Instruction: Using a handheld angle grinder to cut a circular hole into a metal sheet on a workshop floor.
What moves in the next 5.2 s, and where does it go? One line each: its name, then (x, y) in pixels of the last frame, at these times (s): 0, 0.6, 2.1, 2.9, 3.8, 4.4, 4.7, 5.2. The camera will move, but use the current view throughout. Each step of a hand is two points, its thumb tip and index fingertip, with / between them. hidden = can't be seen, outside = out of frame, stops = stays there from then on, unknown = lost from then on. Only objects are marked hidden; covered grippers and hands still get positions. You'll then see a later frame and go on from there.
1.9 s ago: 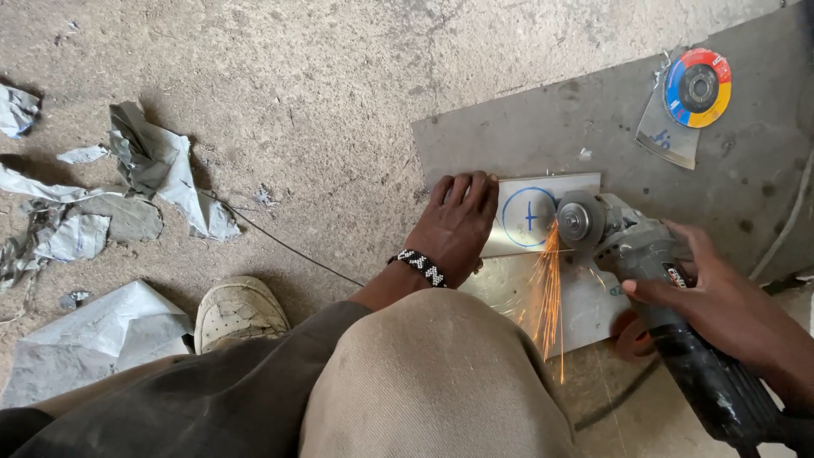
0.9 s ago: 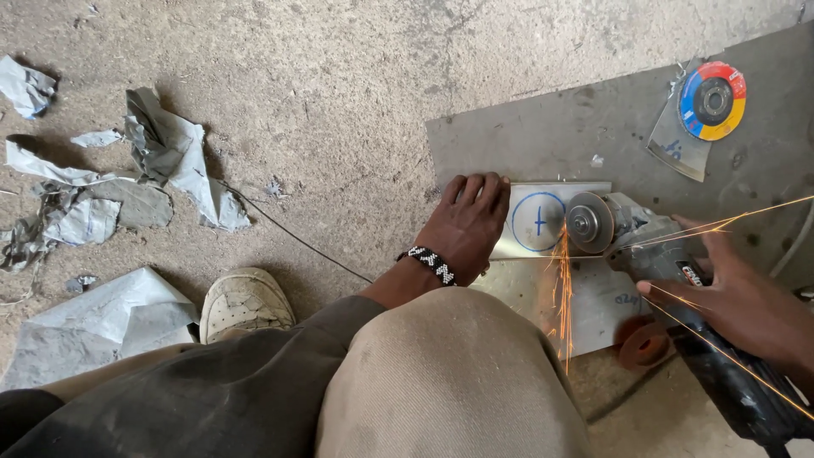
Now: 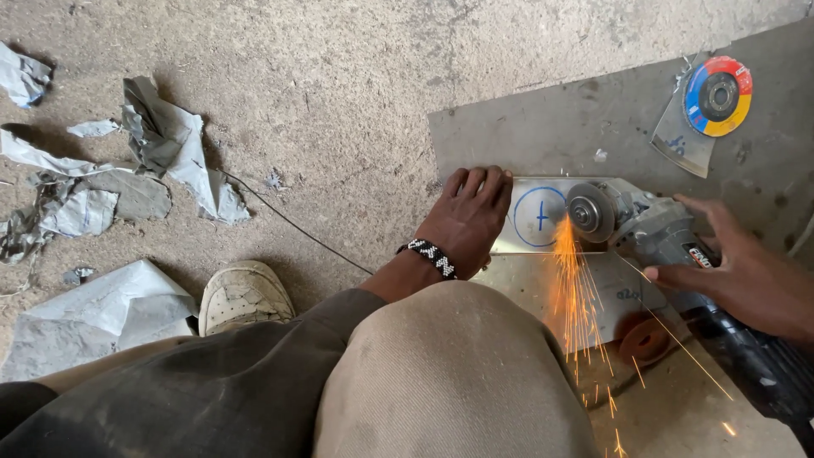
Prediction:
black and grey angle grinder: (687, 277) (704, 299) (683, 297) (682, 282) (689, 273) (689, 265) (691, 262) (692, 255)
left hand: (485, 252)/(505, 173) (472, 211)/(525, 158) (487, 184)/(528, 152) (490, 181)/(527, 150) (485, 184)/(525, 150) stops
right hand: (655, 278)/(683, 200) (667, 288)/(701, 207) (640, 284)/(680, 211) (647, 274)/(686, 208) (655, 265)/(696, 205) (658, 265)/(693, 197) (658, 262)/(691, 192) (664, 259)/(688, 182)

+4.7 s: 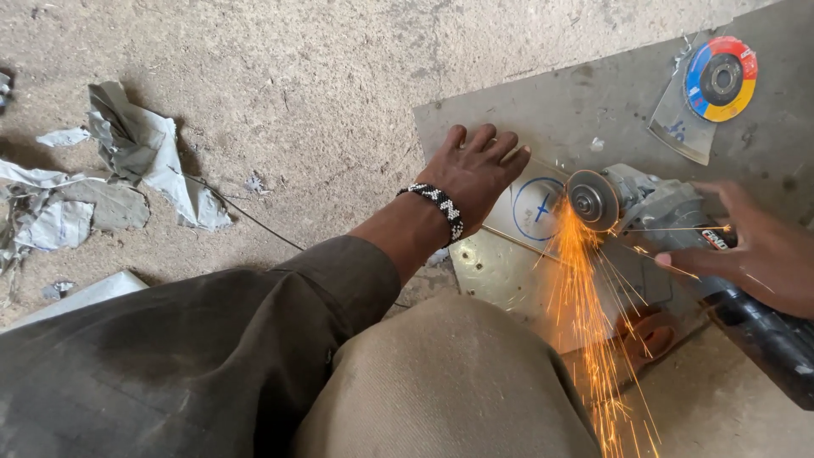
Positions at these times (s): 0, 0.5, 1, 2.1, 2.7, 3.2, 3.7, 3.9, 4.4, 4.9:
black and grey angle grinder: (700, 265) (700, 258) (720, 260) (716, 291) (697, 267) (681, 248) (678, 245) (677, 245) (673, 240) (675, 235)
small shiny metal plate with blue circle mark: (541, 209) (541, 209) (535, 214) (533, 187) (527, 176) (524, 173) stops
left hand: (477, 188)/(520, 149) (480, 187)/(522, 149) (457, 203)/(522, 155) (462, 176)/(517, 117) (497, 127)/(523, 99) (500, 124)/(519, 97) (497, 124)/(518, 96) (497, 123)/(516, 98) (491, 127)/(514, 99) (488, 128)/(514, 102)
right hand: (665, 266)/(698, 190) (670, 262)/(695, 180) (696, 258)/(712, 174) (699, 263)/(716, 210) unknown

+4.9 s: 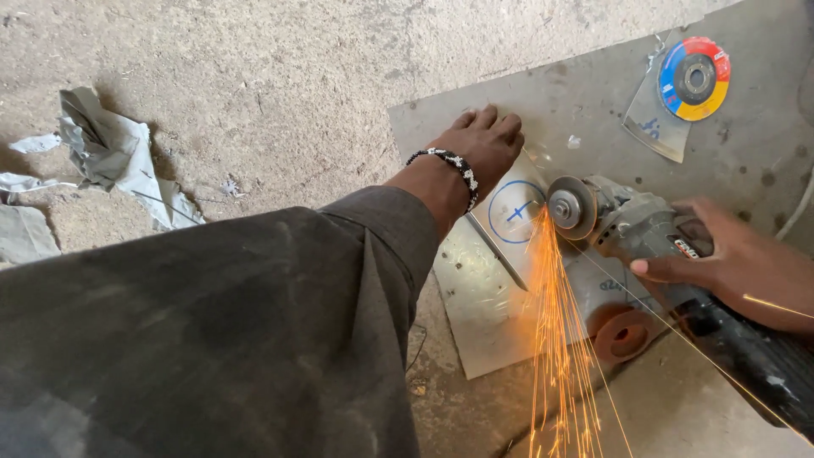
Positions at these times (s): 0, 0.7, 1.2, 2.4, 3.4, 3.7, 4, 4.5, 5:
black and grey angle grinder: (674, 282) (675, 275) (677, 274) (681, 252) hidden hidden hidden hidden hidden
small shiny metal plate with blue circle mark: (516, 211) (513, 215) (514, 218) (513, 220) (497, 196) stops
left hand: (487, 165)/(512, 140) (487, 169)/(511, 145) (490, 172)/(512, 147) (489, 172)/(518, 146) (502, 122)/(513, 92) (463, 184)/(444, 162) (455, 185)/(451, 184) (458, 184)/(459, 183) (461, 186)/(461, 184)
right hand: (646, 273)/(660, 228) (644, 268)/(664, 225) (643, 266)/(661, 207) (636, 263)/(654, 183) unknown

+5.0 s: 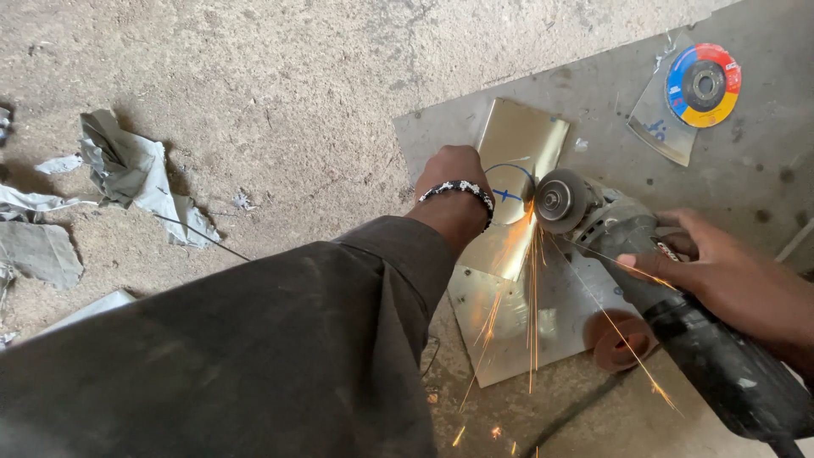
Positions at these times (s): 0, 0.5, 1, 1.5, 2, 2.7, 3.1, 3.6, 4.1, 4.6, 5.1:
black and grey angle grinder: hidden (658, 281) (661, 279) (663, 274) (667, 268) (674, 256) (678, 249) (691, 258) (686, 263) stops
small shiny metal plate with blue circle mark: (506, 193) (505, 195) (508, 198) (505, 198) (504, 200) (506, 203) (511, 206) (521, 182) (530, 173) stops
left hand: (470, 186)/(469, 185) (468, 190)/(467, 191) (467, 191)/(465, 192) (471, 193)/(466, 192) (469, 190)/(467, 191) (470, 195)/(467, 190) (469, 197)/(466, 193) (488, 201)/(477, 154) (484, 201)/(473, 165) stops

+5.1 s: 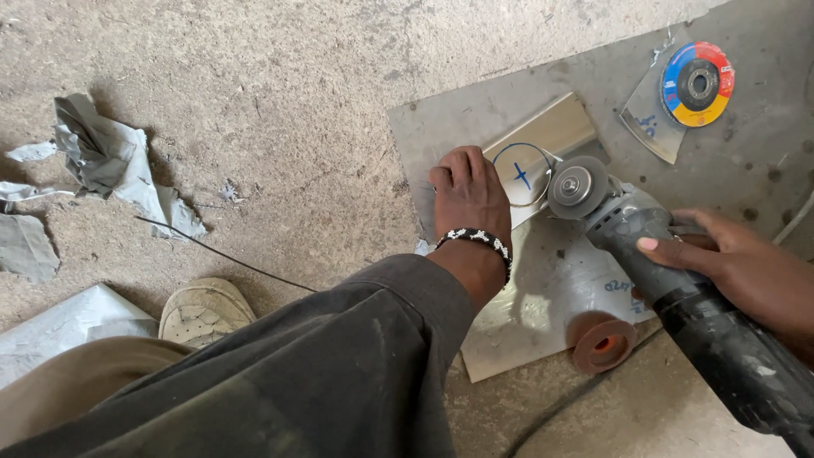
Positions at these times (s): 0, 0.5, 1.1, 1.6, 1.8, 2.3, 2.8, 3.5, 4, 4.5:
black and grey angle grinder: (675, 272) (673, 262) (675, 259) (677, 253) (679, 249) (682, 243) (683, 234) (687, 219) (690, 209) (690, 200)
right hand: (649, 248)/(658, 217) (646, 237)/(656, 211) (647, 235)/(659, 209) (649, 230)/(661, 204) (654, 230)/(665, 205) (659, 228)/(673, 195) (663, 225)/(665, 184) (666, 217)/(669, 158) (667, 211)/(680, 136) (673, 208)/(667, 135)

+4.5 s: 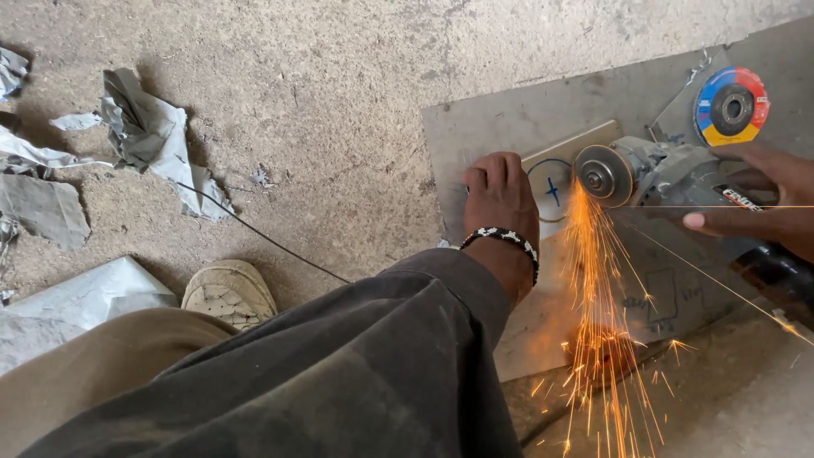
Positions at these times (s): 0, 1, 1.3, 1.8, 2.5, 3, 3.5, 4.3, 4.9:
black and grey angle grinder: (720, 229) (735, 248) (753, 310) (722, 335) (713, 335) (712, 335) (713, 330) (716, 320) (722, 307)
small shiny metal plate with blue circle mark: (552, 190) (563, 197) (566, 221) (563, 222) stops
left hand: (509, 203)/(495, 172) (514, 194)/(510, 165) (523, 188)/(552, 157) (531, 187)/(541, 166) (528, 188)/(536, 174) stops
right hand: (701, 236)/(702, 163) (736, 254)/(728, 181) (744, 297)/(735, 232) (703, 312)/(703, 239) (685, 316)/(696, 242) (680, 317)/(698, 241) (683, 316)/(709, 244) (694, 316)/(705, 226) (694, 310)/(702, 213)

